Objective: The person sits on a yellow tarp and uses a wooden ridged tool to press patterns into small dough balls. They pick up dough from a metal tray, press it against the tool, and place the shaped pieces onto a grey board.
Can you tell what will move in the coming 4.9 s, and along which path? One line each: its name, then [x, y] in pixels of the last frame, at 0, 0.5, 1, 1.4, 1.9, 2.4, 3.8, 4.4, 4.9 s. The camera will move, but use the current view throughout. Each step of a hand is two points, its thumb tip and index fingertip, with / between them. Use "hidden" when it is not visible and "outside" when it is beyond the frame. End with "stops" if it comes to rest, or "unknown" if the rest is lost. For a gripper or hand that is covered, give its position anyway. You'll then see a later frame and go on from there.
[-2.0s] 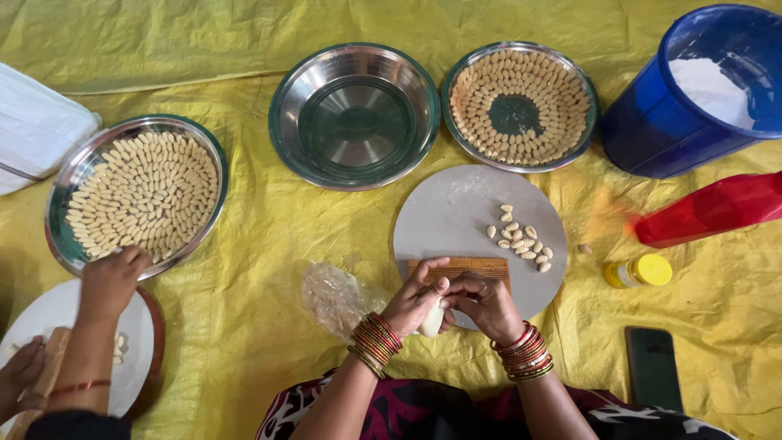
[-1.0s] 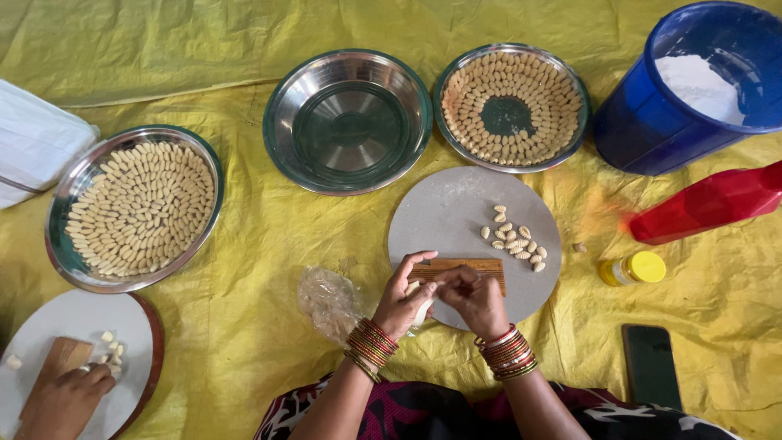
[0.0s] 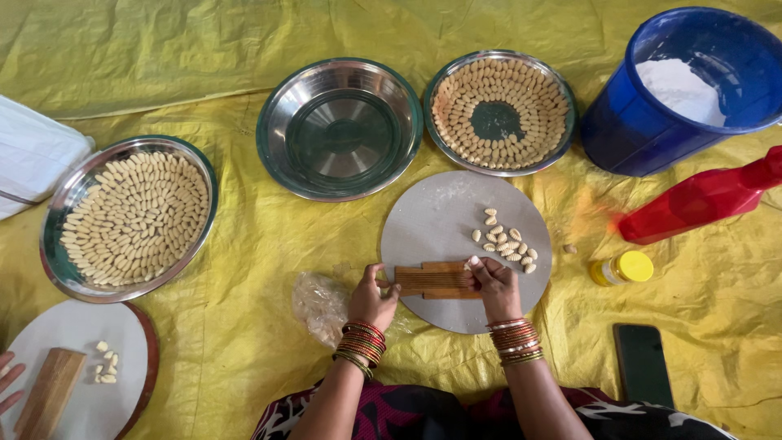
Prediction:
wooden ridged tool: [437, 280] [437, 283] [438, 291] [429, 282] [425, 281] [423, 281] [413, 297] [409, 296] [426, 292]
small dough piece: [474, 260] [468, 263] [475, 263] [494, 258] [439, 280] [445, 277] [452, 278] [452, 282] [467, 282]
left hand: [396, 285]/[381, 268] [406, 288]/[392, 280] [414, 285]/[405, 301] [404, 277]/[397, 292] [403, 279]/[397, 293] [400, 277]/[394, 294] [399, 279]/[383, 294] stops
right hand: [474, 260]/[466, 268] [469, 263]/[462, 264] [477, 264]/[472, 264] [501, 260]/[496, 255] [440, 279]/[444, 277] [445, 277]/[451, 275] [450, 284]/[463, 279] [454, 282]/[458, 275] [511, 274]/[510, 269]

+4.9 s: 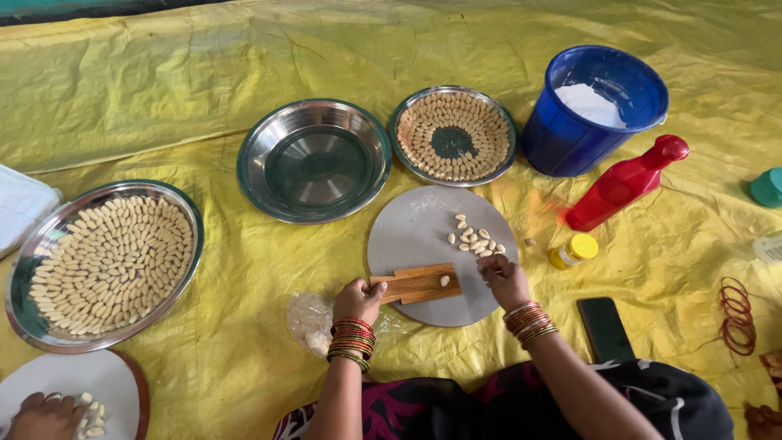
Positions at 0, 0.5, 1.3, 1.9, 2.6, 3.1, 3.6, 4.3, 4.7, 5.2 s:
large dough lump: hidden hidden [394, 306] [414, 313] [418, 312] [414, 317] [387, 312] hidden hidden hidden
small dough piece: hidden hidden hidden hidden hidden hidden [459, 254] [469, 253] [469, 259] [459, 270]
left hand: [386, 282]/[371, 299] [386, 296]/[374, 298] [387, 267]/[391, 265] [412, 268]/[404, 247] [427, 281]/[414, 252] [419, 289]/[409, 250] [381, 273]/[390, 290] [383, 290]/[361, 281] [388, 295]/[358, 286] [402, 282]/[393, 299]
right hand: [481, 268]/[479, 264] [454, 285]/[449, 277] [521, 249]/[515, 240] [423, 304]/[414, 288] [424, 296]/[425, 285] [428, 286]/[429, 277] [470, 258]/[461, 251] [474, 251]/[466, 248] [478, 247]/[463, 257] [460, 270]/[460, 269]

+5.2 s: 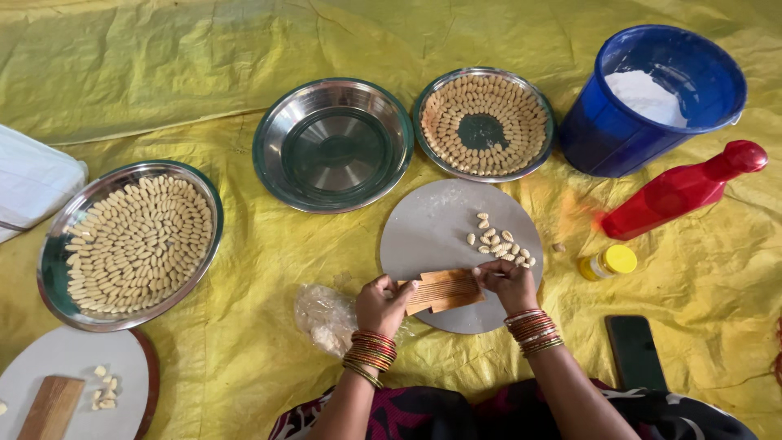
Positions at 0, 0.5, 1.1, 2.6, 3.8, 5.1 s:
wooden ridged tool: [441, 290] [422, 291] [423, 290] [428, 288] [440, 285] [440, 283]
small dough piece: [477, 271] [442, 286] [440, 288] [460, 283] [531, 271] [527, 270]
left hand: [413, 282]/[401, 300] [407, 280]/[393, 299] [402, 280]/[390, 298] [405, 278]/[392, 293] [398, 283]/[385, 284] [431, 289]/[415, 261]
right hand: [477, 272]/[478, 270] [448, 286]/[447, 280] [444, 288]/[445, 282] [475, 283]/[471, 280] [538, 275]/[537, 266] [423, 321]/[420, 314]

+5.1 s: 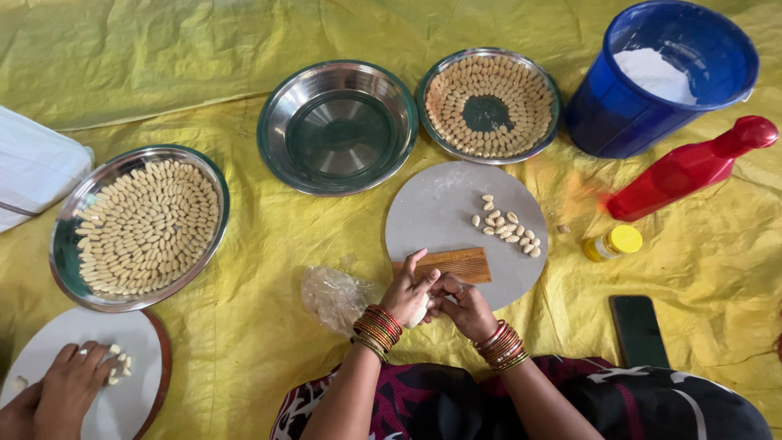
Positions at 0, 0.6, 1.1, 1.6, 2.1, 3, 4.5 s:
small dough piece: hidden hidden [466, 262] [482, 251] [480, 254] [478, 259] [461, 267]
left hand: [441, 269]/[424, 243] [443, 277]/[424, 247] [433, 273]/[421, 248] [411, 260]/[399, 271] [401, 278]/[380, 264] [420, 265]/[406, 284] [418, 261]/[412, 275]
right hand: [432, 302]/[430, 295] [445, 287]/[444, 276] [472, 263]/[469, 257] [495, 254]/[490, 249] [493, 251]/[485, 248] [480, 259]/[479, 254] [463, 268]/[465, 265]

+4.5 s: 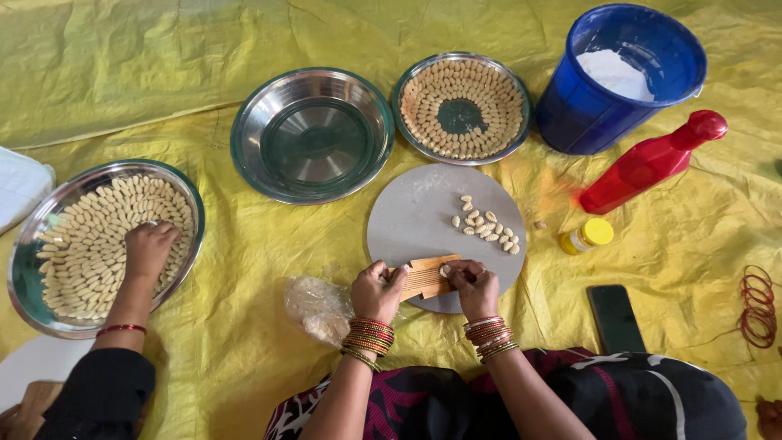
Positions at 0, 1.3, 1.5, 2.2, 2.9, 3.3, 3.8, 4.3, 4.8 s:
small dough piece: [446, 270] [463, 272] [462, 270] [459, 251] [465, 250] [459, 260] [424, 273] [433, 272] [439, 268]
right hand: [447, 271]/[449, 268] [465, 274]/[459, 266] [471, 278]/[461, 267] [465, 252]/[457, 258] [466, 251]/[457, 252] [458, 259]/[452, 260] [425, 274]/[428, 271] [433, 272]/[439, 270] [443, 269]/[447, 266]

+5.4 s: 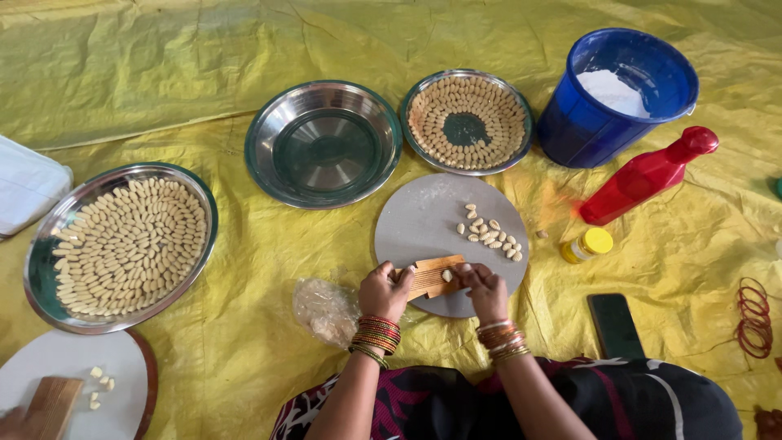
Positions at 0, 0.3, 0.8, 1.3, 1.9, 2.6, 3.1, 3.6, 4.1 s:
large dough lump: hidden hidden hidden hidden hidden hidden [419, 308] [404, 304] hidden
left hand: [410, 268]/[402, 284] [410, 268]/[400, 284] [400, 269]/[390, 285] [394, 269]/[385, 284] [394, 260]/[394, 270] [425, 272]/[422, 264] [436, 281]/[429, 260] [411, 272]/[413, 256] [412, 270]/[409, 283]
right hand: [462, 272]/[459, 270] [450, 273]/[450, 269] [459, 276]/[455, 270] [460, 281]/[460, 274] [468, 242]/[464, 233] [427, 297]/[425, 296] [438, 291]/[432, 285] [480, 275]/[474, 265] [478, 271]/[475, 264]

